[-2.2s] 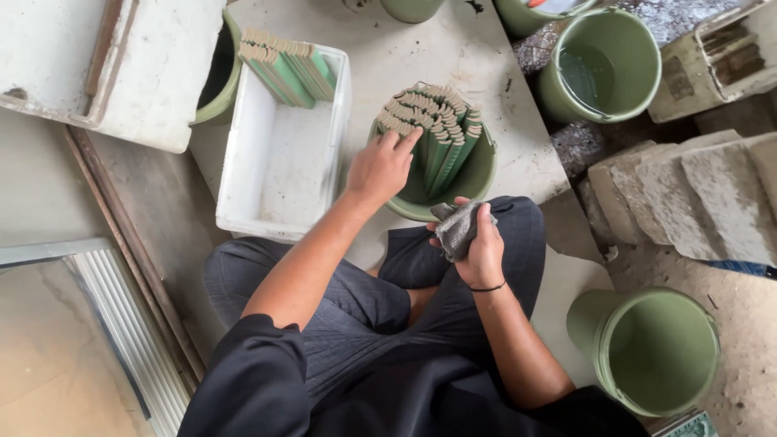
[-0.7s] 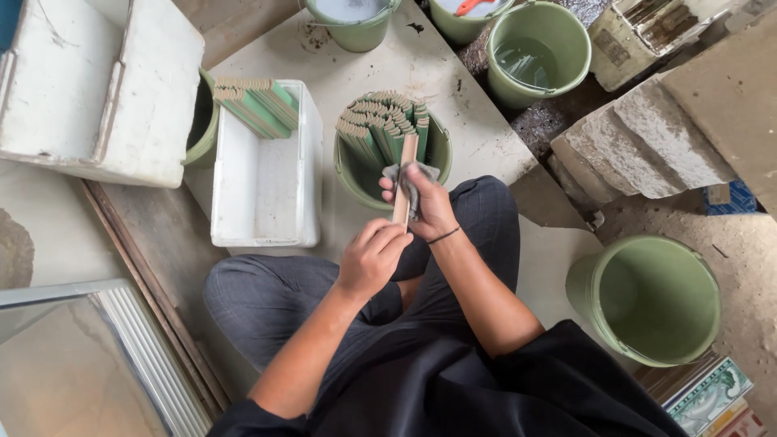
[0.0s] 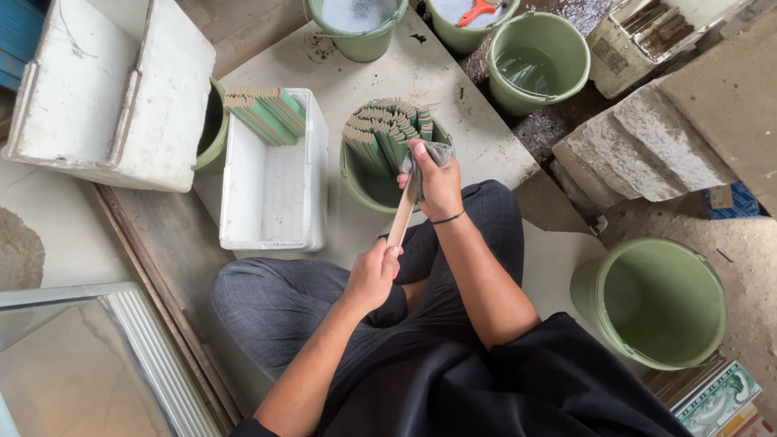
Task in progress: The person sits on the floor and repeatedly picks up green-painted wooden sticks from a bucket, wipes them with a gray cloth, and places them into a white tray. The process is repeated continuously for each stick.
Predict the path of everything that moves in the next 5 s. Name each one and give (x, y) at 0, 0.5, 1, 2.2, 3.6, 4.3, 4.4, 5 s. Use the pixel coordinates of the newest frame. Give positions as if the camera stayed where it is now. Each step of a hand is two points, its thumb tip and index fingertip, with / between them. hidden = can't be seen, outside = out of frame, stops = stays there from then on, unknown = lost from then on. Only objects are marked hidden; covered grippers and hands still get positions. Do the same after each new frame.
gray cloth: (427, 161) (429, 163) (406, 194) (421, 190) (399, 232) (398, 224) (400, 223) (405, 225)
green-painted stick: (406, 203) (408, 203) (398, 194) (382, 191) (250, 125) (276, 122) stops
left hand: (394, 247)/(398, 256) (396, 250)/(389, 254) (370, 206)/(372, 219) (378, 208)/(382, 219) (256, 117)/(242, 122) (274, 117)/(261, 120) (272, 116)/(261, 116) (282, 114)/(278, 110)
right hand: (418, 145)/(411, 141) (425, 148)/(423, 131) (386, 189)/(381, 189) (440, 170)/(423, 152) (387, 240)/(382, 219) (386, 230)/(384, 215) (388, 231)/(385, 215) (394, 231)/(390, 216)

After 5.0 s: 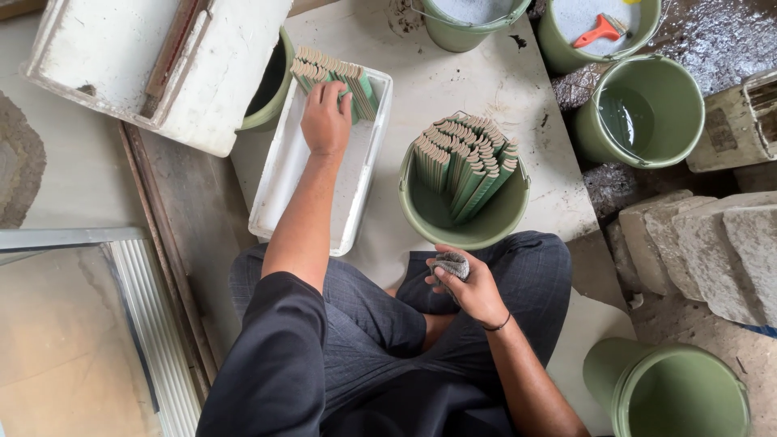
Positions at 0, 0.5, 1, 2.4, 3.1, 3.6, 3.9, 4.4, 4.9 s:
gray cloth: (450, 266) (456, 268) (453, 270) (466, 282) (453, 282) (455, 271) (446, 263) (404, 207) (428, 234)
green-painted stick: (341, 97) hidden hidden (357, 141) (342, 182) (337, 103) (336, 98) hidden hidden
left hand: (346, 93)/(344, 89) (345, 86)/(338, 85) (399, 134)/(403, 130) (365, 139)/(361, 135) (338, 199)/(336, 196) (328, 92)/(328, 87) (331, 84)/(329, 76) (342, 91)/(329, 84) (431, 121)/(430, 103)
right hand: (437, 270)/(435, 249) (443, 272)/(441, 250) (438, 274)/(437, 252) (452, 285)/(451, 260) (439, 285)/(438, 262) (442, 272)/(439, 254) (433, 266)/(431, 249) (388, 211)/(388, 192) (414, 234)/(413, 215)

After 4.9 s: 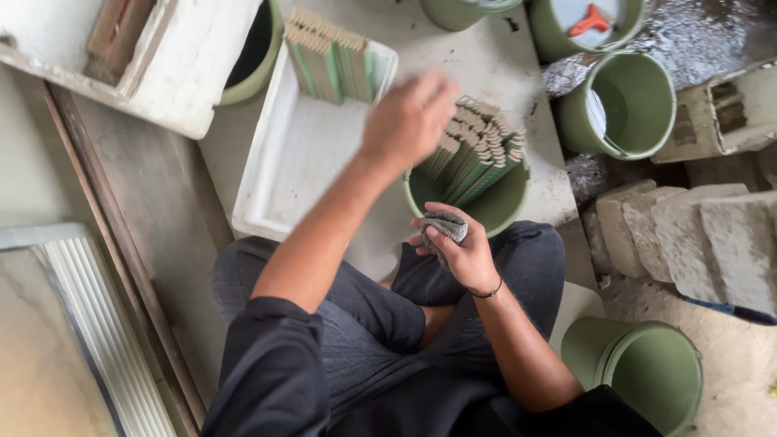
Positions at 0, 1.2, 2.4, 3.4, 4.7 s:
gray cloth: (443, 229) (457, 263) (488, 256) (516, 273) (503, 288)
green-painted stick: hidden (471, 250) (473, 250) (437, 247) (514, 262)
left hand: (452, 106)/(452, 86) (478, 307)/(486, 306) (451, 301)/(434, 316) (421, 238)/(418, 225) (466, 287)/(465, 260)
right hand: (429, 229)/(426, 208) (463, 239)/(444, 244) (476, 250)/(479, 225) (516, 258)/(511, 239) (494, 278)/(485, 278)

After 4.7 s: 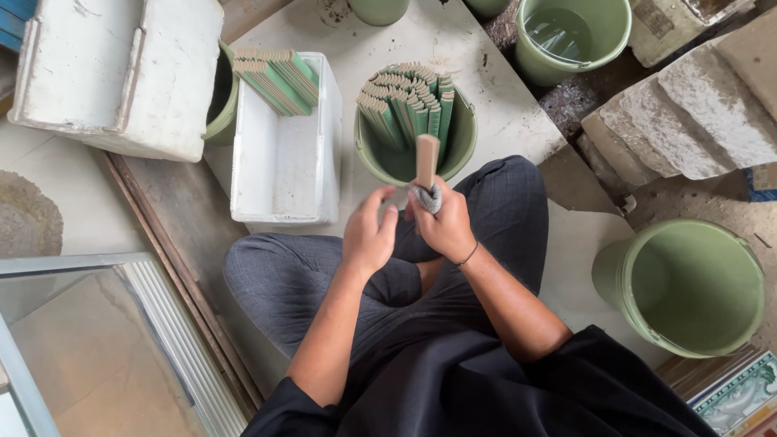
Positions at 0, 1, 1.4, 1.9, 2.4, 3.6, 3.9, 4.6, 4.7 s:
gray cloth: (425, 198) (415, 215) (405, 219) (408, 210) (415, 193) (426, 195) stops
green-painted stick: (426, 172) (404, 207) (392, 197) (249, 110) (283, 89) hidden hidden hidden hidden
left hand: (393, 206)/(393, 187) (379, 193)/(379, 180) (375, 189)/(359, 162) (210, 100)/(198, 73) (268, 85)/(266, 66) (396, 146)/(382, 112) (391, 147)/(380, 113) (375, 141)/(372, 130) (376, 149)/(374, 140)
right hand: (412, 191)/(407, 194) (394, 210)/(403, 248) (391, 216)/(393, 214) (397, 212)/(395, 201) (403, 195)/(400, 187) (414, 195)/(411, 180) (416, 194)/(413, 181) stops

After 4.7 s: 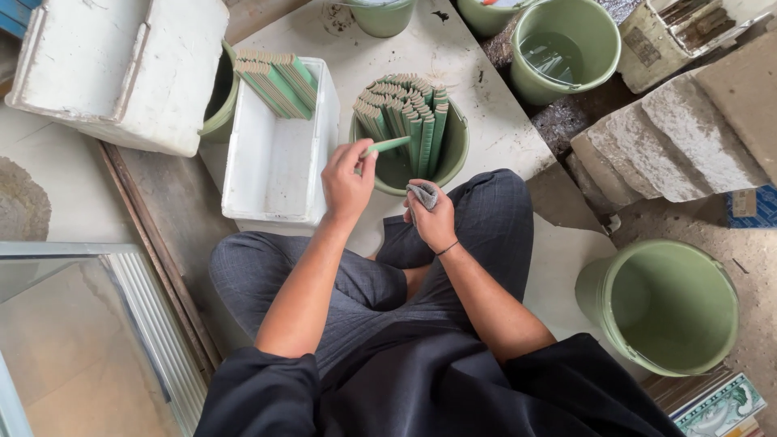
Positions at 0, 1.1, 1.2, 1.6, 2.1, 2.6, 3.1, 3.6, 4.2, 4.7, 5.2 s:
gray cloth: (422, 195) (419, 186) (433, 171) (443, 155) (445, 162) (441, 166) (425, 194) (399, 231) (395, 238) (396, 224) (396, 220)
green-painted stick: (385, 146) (407, 176) (416, 182) (417, 196) (417, 203) (415, 201) (420, 182) (352, 176) (337, 186) (289, 83) (316, 65)
left hand: (373, 151)/(371, 142) (398, 219)/(401, 239) (405, 224)/(403, 237) (403, 238)/(402, 248) (401, 242)/(404, 252) (403, 238)/(402, 248) (385, 207)/(381, 210) (331, 155)/(348, 147) (317, 172)/(318, 149) (289, 87)/(284, 67) (321, 74)/(310, 50)
right hand: (411, 193)/(409, 181) (399, 180)/(396, 160) (410, 165)/(410, 144) (435, 133)/(417, 147) (433, 144)/(421, 146) (430, 146)/(412, 147) (410, 188)/(400, 191) (379, 227)/(384, 244) (377, 239)/(370, 237) (383, 223)/(376, 219) (383, 220)/(378, 218)

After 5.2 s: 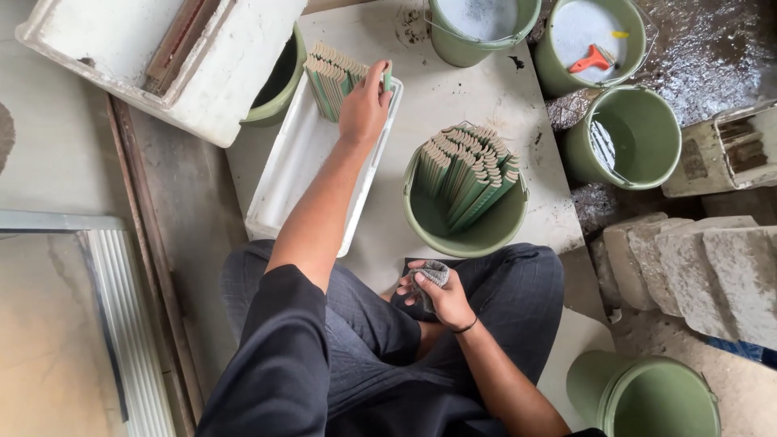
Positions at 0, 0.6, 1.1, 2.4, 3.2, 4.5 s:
left hand: (388, 93)/(387, 65) (388, 105)/(387, 70) (379, 86)/(398, 49) (387, 75)/(405, 61) (378, 96)/(378, 89) (389, 81)/(388, 83)

